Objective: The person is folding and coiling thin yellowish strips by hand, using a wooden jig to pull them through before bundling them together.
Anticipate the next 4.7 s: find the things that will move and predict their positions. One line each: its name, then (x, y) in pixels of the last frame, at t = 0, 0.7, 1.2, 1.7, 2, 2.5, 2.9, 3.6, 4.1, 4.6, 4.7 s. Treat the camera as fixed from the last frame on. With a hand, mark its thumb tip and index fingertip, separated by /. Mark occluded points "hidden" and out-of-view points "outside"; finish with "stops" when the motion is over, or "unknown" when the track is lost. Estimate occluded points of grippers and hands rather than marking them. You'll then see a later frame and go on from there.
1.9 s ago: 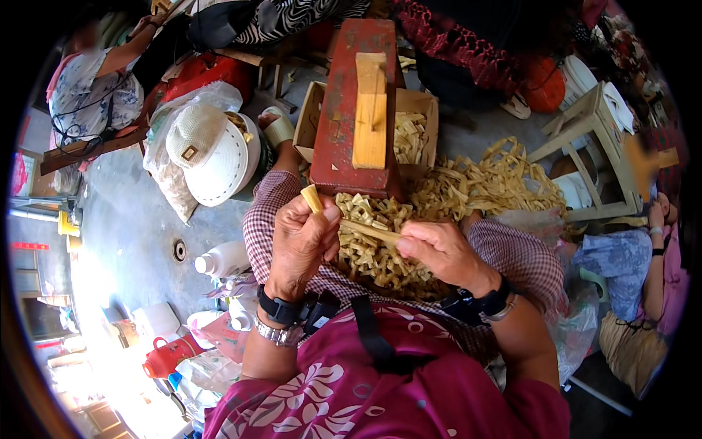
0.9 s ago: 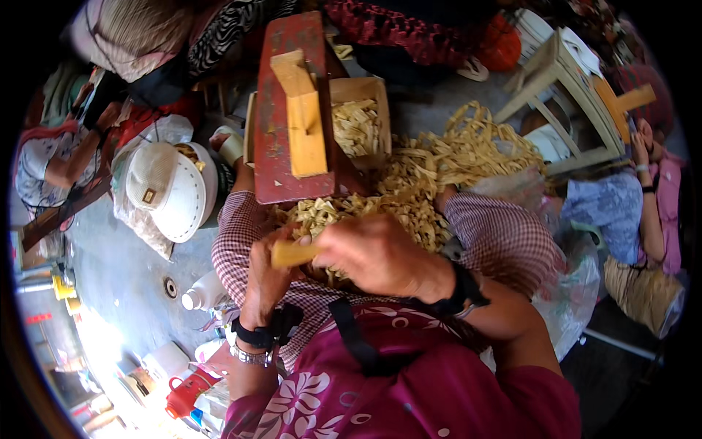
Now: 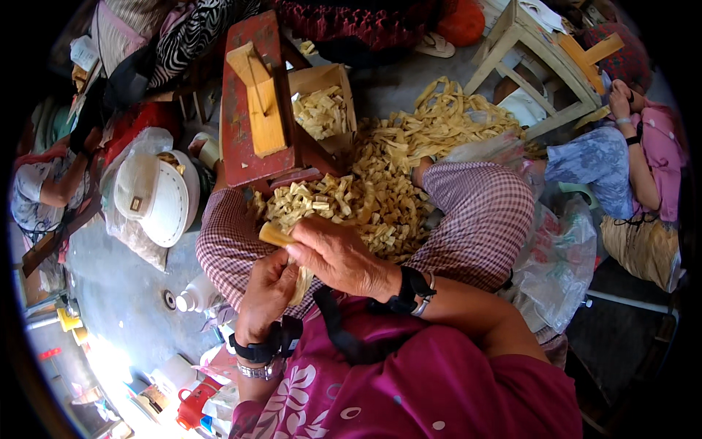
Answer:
thin yellowish strip: (287, 244) (300, 283) (322, 262) (326, 264) (320, 245) (322, 245) (310, 231) (274, 145) (289, 106) (287, 265) (283, 292)
left hand: (298, 263)/(307, 262) (289, 279)/(291, 252) (324, 257)/(330, 232) (294, 239)/(335, 236) (265, 231)/(314, 227) (291, 235)/(296, 233) (273, 228)/(273, 225) (233, 146)/(239, 149) (238, 93)/(244, 100) (308, 240)/(313, 234) (313, 242)/(321, 237)
right hand: (292, 248)/(300, 241) (305, 275)/(307, 260) (326, 242)/(326, 229) (351, 226)/(345, 223) (370, 232)/(378, 231) (359, 249)/(366, 243) (362, 230)/(367, 226) (318, 140)/(339, 146) (317, 101)/(332, 107) (303, 250)/(299, 242) (299, 275)/(297, 267)

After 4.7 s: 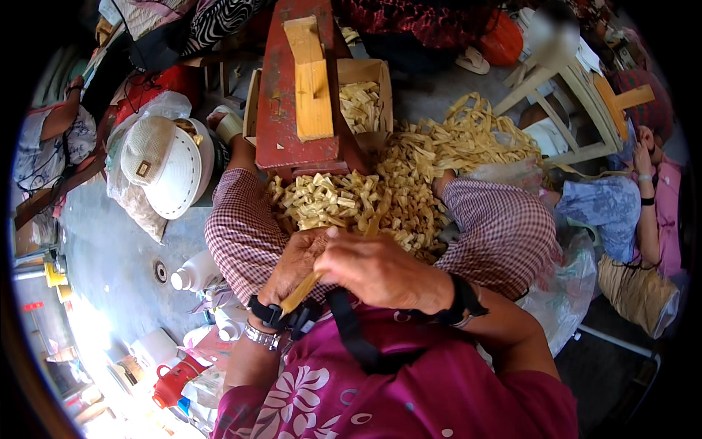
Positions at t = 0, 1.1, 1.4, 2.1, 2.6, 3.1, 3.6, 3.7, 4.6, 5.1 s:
thin yellowish strip: (302, 290) (345, 249) (338, 251) (338, 274) (340, 285) (353, 294) (352, 300) (344, 300) (361, 272) (355, 259)
left hand: (338, 240)/(346, 235) (333, 261)/(330, 275) (336, 271)/(329, 267) (329, 264)/(331, 252) (349, 291)/(347, 260) (344, 289)/(363, 260) (324, 274)/(366, 280) (309, 272)/(355, 282) (304, 243)/(353, 245) (327, 240)/(329, 239)
right hand: (324, 275)/(326, 266) (348, 238)/(347, 238) (345, 250)/(351, 260) (342, 278)/(341, 261) (353, 280)/(344, 269) (365, 278)/(355, 252) (404, 266)/(390, 248) (408, 259)/(398, 248) (389, 284)/(397, 288) (379, 268)/(393, 271)

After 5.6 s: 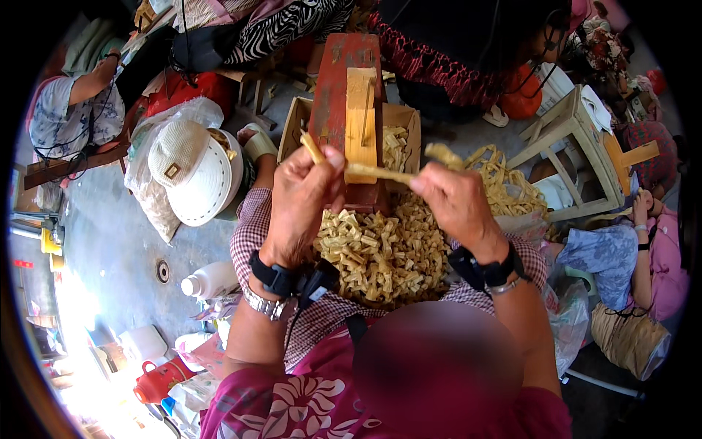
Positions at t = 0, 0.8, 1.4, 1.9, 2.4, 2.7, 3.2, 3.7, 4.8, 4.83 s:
thin yellowish strip: (375, 172) (377, 145) (398, 157) (350, 249) (351, 276) (343, 271) (363, 277) (356, 271) (364, 308) (364, 306)
left hand: (336, 156)/(341, 164) (350, 130)/(349, 136) (337, 132)/(337, 137) (356, 273)/(357, 276) (350, 264)/(364, 270) (327, 253)/(344, 266) (359, 278)/(360, 290) (350, 287)/(352, 284) (383, 306)/(381, 276) (387, 305)/(385, 274)
right hand: (414, 182)/(428, 190) (408, 160)/(422, 165) (413, 166)/(417, 173) (374, 259)/(367, 255) (368, 304)/(352, 302) (400, 271)/(384, 281) (367, 285)/(368, 275) (362, 275)/(362, 277) (375, 290)/(358, 287) (376, 289)/(358, 286)

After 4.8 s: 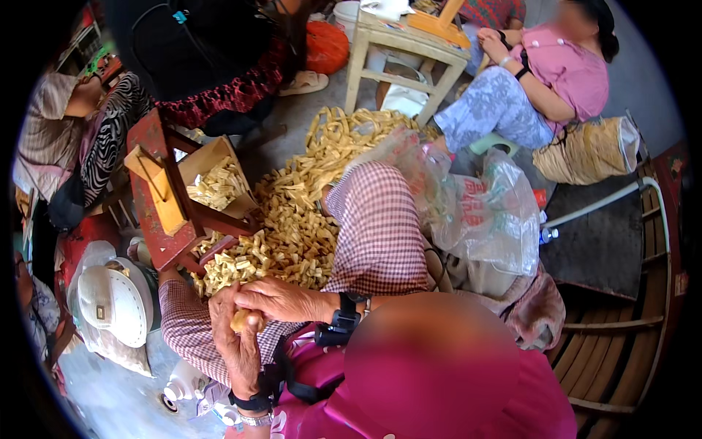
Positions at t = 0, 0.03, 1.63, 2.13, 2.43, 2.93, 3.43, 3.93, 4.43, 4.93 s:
thin yellowish strip: (244, 320) (242, 319) (161, 201) (187, 259) (193, 284) (202, 293) (211, 271) (209, 265) (217, 267) (232, 269)
left hand: (249, 310)/(236, 287) (249, 307)/(237, 284) (136, 212)/(140, 214) (165, 271)/(185, 256) (175, 260)/(202, 256) (193, 296)/(218, 276) (214, 274)/(216, 264) (205, 265)/(212, 263) (216, 266)/(220, 267) (235, 274)/(234, 264)
right hand: (240, 301)/(237, 307) (238, 299)/(237, 306) (180, 190)/(191, 184) (199, 244)/(197, 237) (209, 270)/(199, 262) (212, 269)/(182, 258) (230, 283)/(236, 286) (231, 289)/(228, 278) (232, 295)/(215, 285) (239, 273)/(238, 261)

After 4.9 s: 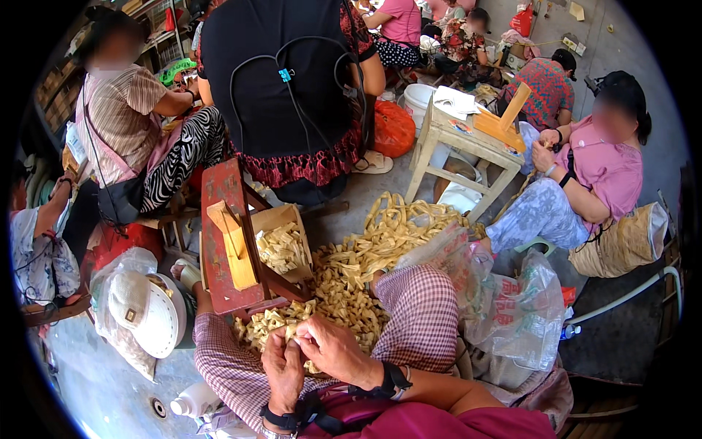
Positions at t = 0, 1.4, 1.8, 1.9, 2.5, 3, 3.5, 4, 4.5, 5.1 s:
thin yellowish strip: (292, 334) (300, 349) (305, 353) (307, 350) (318, 341) (323, 343) (323, 319) (329, 330) stops
left hand: (292, 338)/(293, 330) (299, 346)/(301, 347) (301, 350)/(302, 344) (304, 350)/(302, 341) (310, 352)/(315, 340) (316, 350)/(322, 338) (306, 342)/(303, 316) (318, 345)/(316, 328) (310, 346)/(317, 335) (319, 354)/(318, 348)
right hand: (299, 339)/(302, 330) (307, 341)/(298, 334) (312, 346)/(306, 345) (313, 344)/(309, 344) (323, 323)/(321, 324) (324, 324)/(324, 336) (332, 303)/(321, 311) (310, 343)/(312, 345) (326, 323)/(331, 328) (320, 342)/(324, 343)

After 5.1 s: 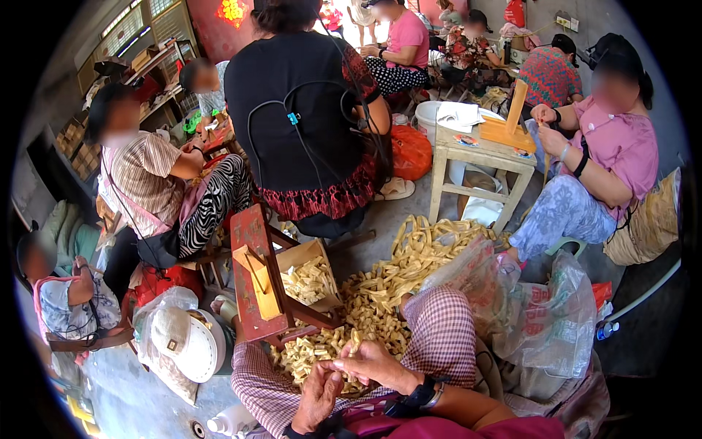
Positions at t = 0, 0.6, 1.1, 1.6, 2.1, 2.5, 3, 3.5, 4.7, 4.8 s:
thin yellowish strip: (347, 353) (354, 359) (341, 341) (294, 322) (277, 298) (268, 279) (269, 287) (267, 309) (267, 291) (268, 291)
left hand: (338, 374)/(337, 369) (340, 375)/(343, 373) (321, 357)/(324, 356) (267, 322)/(279, 328) (263, 305)/(262, 304) (255, 287)/(254, 285) (254, 298)/(256, 291) (264, 314)/(264, 319) (260, 291)/(260, 294) (260, 292)/(262, 294)
right hand: (337, 363)/(342, 364) (349, 362)/(352, 360) (337, 343)/(334, 342) (318, 288)/(301, 313) (286, 291)/(285, 291) (277, 272)/(280, 271) (274, 276)/(277, 277) (262, 299)/(268, 301) (272, 285)/(274, 286) (273, 286)/(276, 287)

